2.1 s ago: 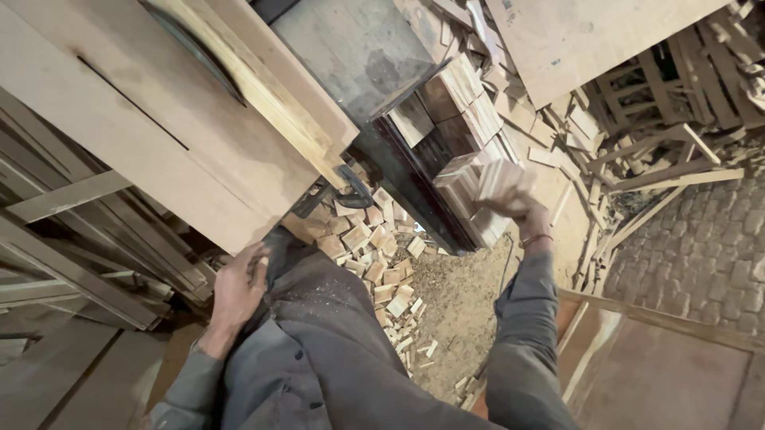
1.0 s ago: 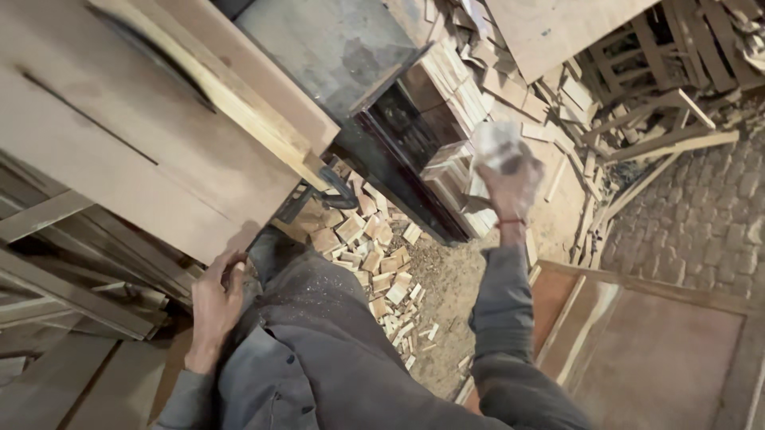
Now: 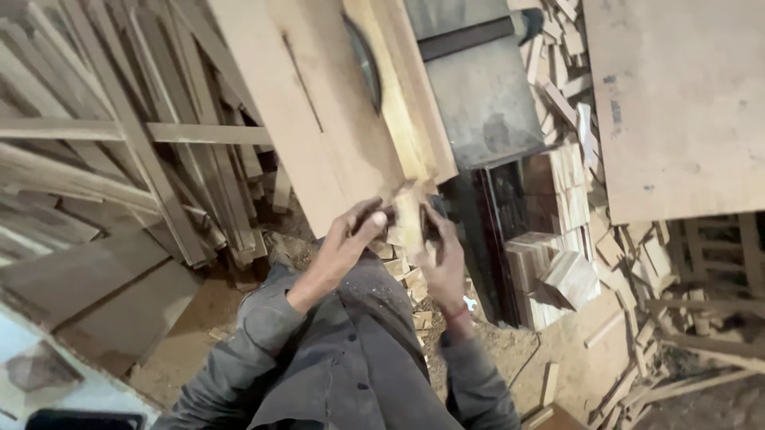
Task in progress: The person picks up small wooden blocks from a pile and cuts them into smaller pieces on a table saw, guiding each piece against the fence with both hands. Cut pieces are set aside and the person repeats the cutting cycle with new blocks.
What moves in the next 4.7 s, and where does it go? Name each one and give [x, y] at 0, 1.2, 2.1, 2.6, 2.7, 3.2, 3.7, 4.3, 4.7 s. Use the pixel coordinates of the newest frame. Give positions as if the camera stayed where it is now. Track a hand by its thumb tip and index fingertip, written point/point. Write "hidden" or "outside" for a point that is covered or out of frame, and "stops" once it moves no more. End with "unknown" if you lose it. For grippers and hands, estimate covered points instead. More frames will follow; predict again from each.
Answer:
square wooden block with pale and dark grain: [408, 215] [410, 146] [395, 116] [392, 107] [392, 107] [387, 96] [382, 88] [375, 77] [378, 62]
left hand: [383, 220]/[385, 202] [414, 187]/[398, 150] [400, 159]/[384, 119] [408, 158]/[387, 113] [411, 168]/[388, 126] [410, 155]/[385, 116] [401, 148]/[374, 103] [395, 138]/[377, 96] [405, 138]/[385, 97]
right hand: [411, 248]/[424, 210] [415, 152]/[426, 151] [395, 118]/[409, 117] [389, 107]/[403, 104] [389, 106]/[401, 103] [385, 98]/[396, 94] [380, 88]/[390, 84] [370, 76]/[383, 71] [366, 65]/[378, 60]

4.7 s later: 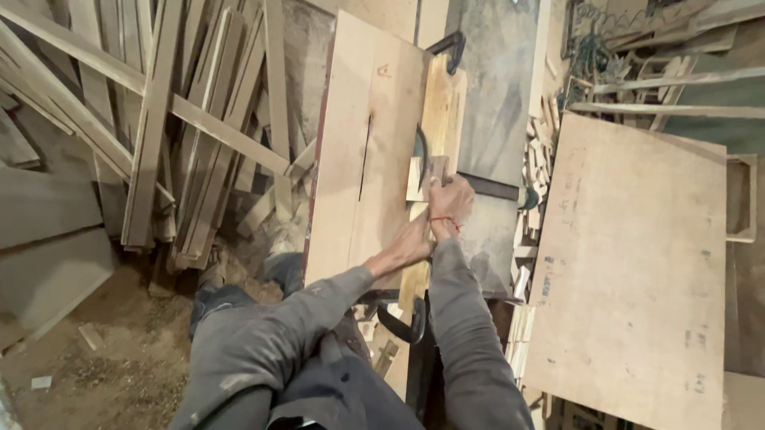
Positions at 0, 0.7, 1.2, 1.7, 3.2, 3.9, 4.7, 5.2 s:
square wooden block with pale and dark grain: [435, 174] [440, 223] [381, 296] [405, 139] [423, 245] [428, 211] [432, 198] [434, 187]
left hand: [439, 243]/[436, 205] [398, 260]/[399, 225] [367, 294]/[369, 283] [400, 140]/[391, 108] [415, 290]/[419, 248] [424, 257]/[422, 218] [429, 258]/[435, 226] [438, 247]/[440, 205]
right hand: [437, 178]/[445, 179] [458, 230]/[465, 222] [397, 299]/[399, 286] [423, 321]/[427, 302] [430, 253]/[438, 256] [435, 219]/[443, 221] [437, 203]/[447, 206] [440, 192]/[449, 194]

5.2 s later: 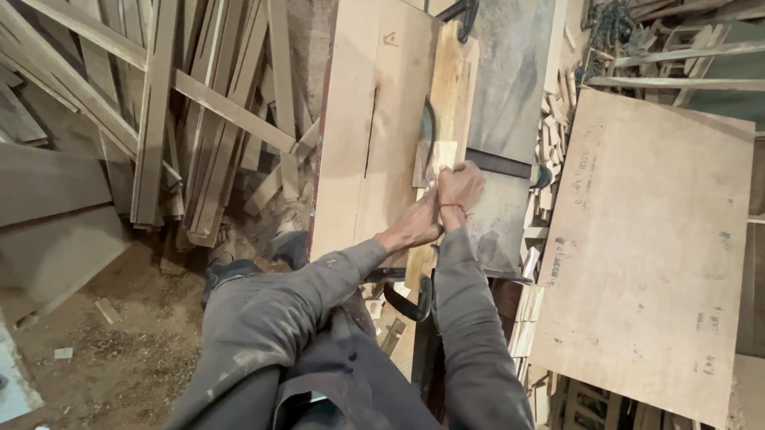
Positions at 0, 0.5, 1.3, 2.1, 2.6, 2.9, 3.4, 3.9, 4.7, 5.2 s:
square wooden block with pale and dark grain: [438, 160] [442, 152] [409, 249] [408, 270] [415, 248] [430, 225] [430, 215] [434, 190] [435, 179] [437, 174]
left hand: [442, 223]/[444, 179] [447, 221]/[448, 178] [396, 256]/[417, 228] [396, 271]/[401, 262] [394, 244]/[401, 238] [406, 250]/[419, 224] [420, 258]/[433, 223] [437, 237]/[438, 193] [439, 237]/[433, 188] [451, 226]/[440, 184]
right hand: [445, 166]/[454, 167] [446, 156]/[454, 159] [426, 260]/[427, 251] [442, 305]/[446, 292] [431, 264]/[433, 252] [439, 232]/[448, 221] [434, 224]/[442, 223] [440, 200]/[448, 199] [442, 186]/[450, 182] [443, 180]/[451, 177]

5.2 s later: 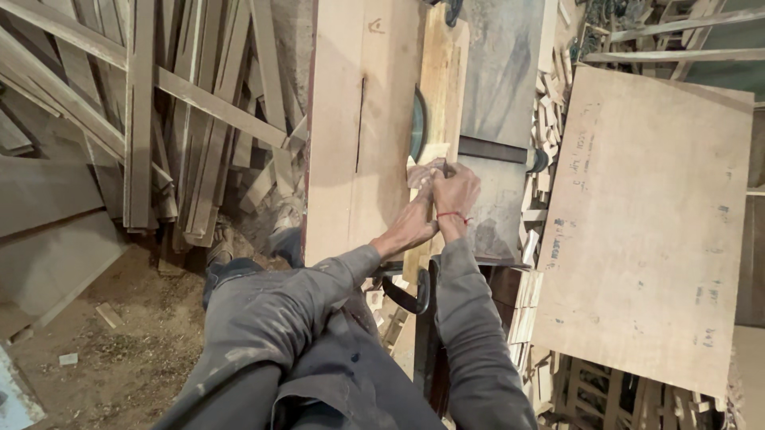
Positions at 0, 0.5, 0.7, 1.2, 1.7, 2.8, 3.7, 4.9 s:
square wooden block with pale and dark grain: [429, 165] [433, 159] [433, 153] [444, 207] [403, 193] [425, 214] [426, 192] [430, 168]
left hand: [445, 218]/[432, 175] [449, 205]/[435, 164] [444, 204]/[442, 160] [401, 221]/[397, 188] [380, 212]/[381, 200] [410, 250]/[418, 226] [426, 243]/[420, 202] [449, 224]/[438, 182]
right hand: [435, 171]/[444, 167] [436, 162]/[444, 158] [437, 158]/[443, 154] [457, 216]/[468, 206] [420, 301]/[425, 289] [440, 220]/[445, 213] [436, 203]/[442, 204] [442, 176]/[447, 179]

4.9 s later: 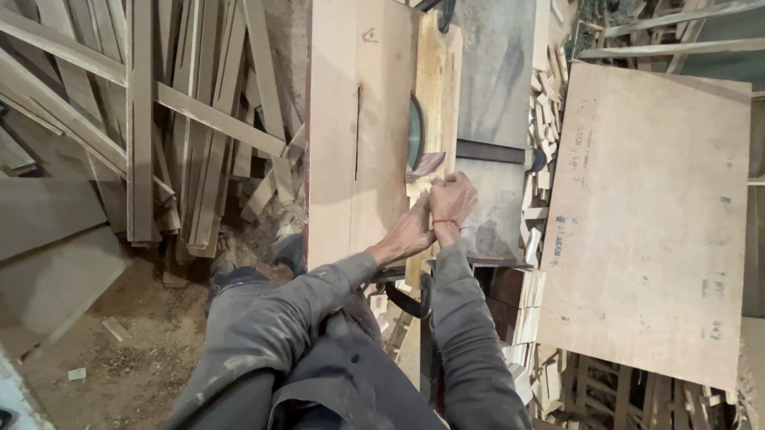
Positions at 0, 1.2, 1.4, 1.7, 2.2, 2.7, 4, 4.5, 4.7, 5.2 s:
square wooden block with pale and dark grain: [426, 171] [432, 147] [447, 151] [410, 260] [391, 239] [365, 324] hidden hidden hidden hidden
square brown wooden block with pale edges: hidden hidden hidden hidden hidden [523, 392] [413, 247] [420, 218] [420, 218] [424, 194]
left hand: [447, 226]/[434, 184] [441, 208]/[439, 176] [423, 231]/[424, 205] [404, 260]/[400, 245] [375, 252]/[386, 236] [358, 328]/[370, 315] [373, 240]/[372, 222] [411, 250]/[414, 216] [413, 258]/[413, 218] [419, 231]/[416, 194]
right hand: [439, 178]/[443, 181] [436, 149]/[443, 150] [454, 157]/[461, 154] [428, 266]/[434, 252] [453, 329]/[459, 320] [524, 380]/[539, 390] [423, 260]/[433, 258] [429, 227]/[439, 229] [429, 227]/[439, 230] [431, 203]/[441, 206]

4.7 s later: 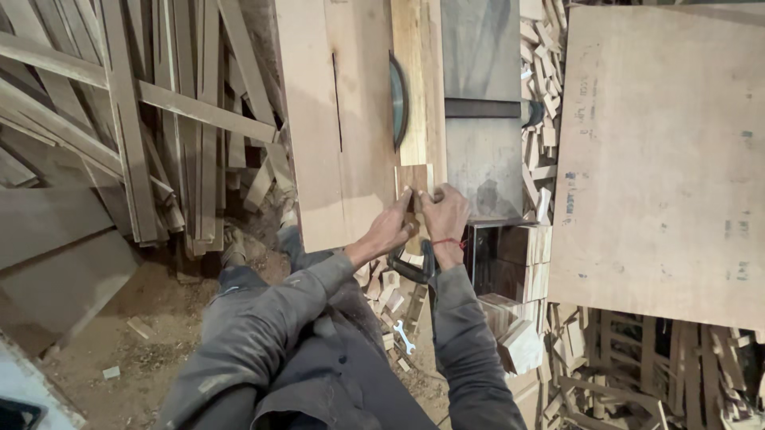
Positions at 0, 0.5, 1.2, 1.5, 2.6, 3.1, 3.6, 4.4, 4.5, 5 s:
square brown wooden block with pale edges: [414, 184] [415, 159] [413, 143] [414, 138] [415, 100] [410, 210] [361, 133] [397, 219] [400, 219] [415, 189]
left hand: [410, 226]/[406, 185] [413, 197]/[407, 160] [419, 195]/[414, 152] [422, 203]/[419, 157] [424, 193]/[423, 159] [385, 212]/[384, 176] [352, 156]/[347, 154] [379, 220]/[384, 220] [381, 224]/[387, 220] [410, 224]/[409, 188]
right hand: [423, 193]/[434, 194] [423, 167]/[434, 170] [422, 148]/[433, 150] [422, 145]/[433, 147] [416, 100]/[428, 101] [417, 213]/[420, 201] [427, 255]/[436, 233] [410, 244]/[414, 228] [410, 234]/[413, 225] [430, 196]/[435, 197]

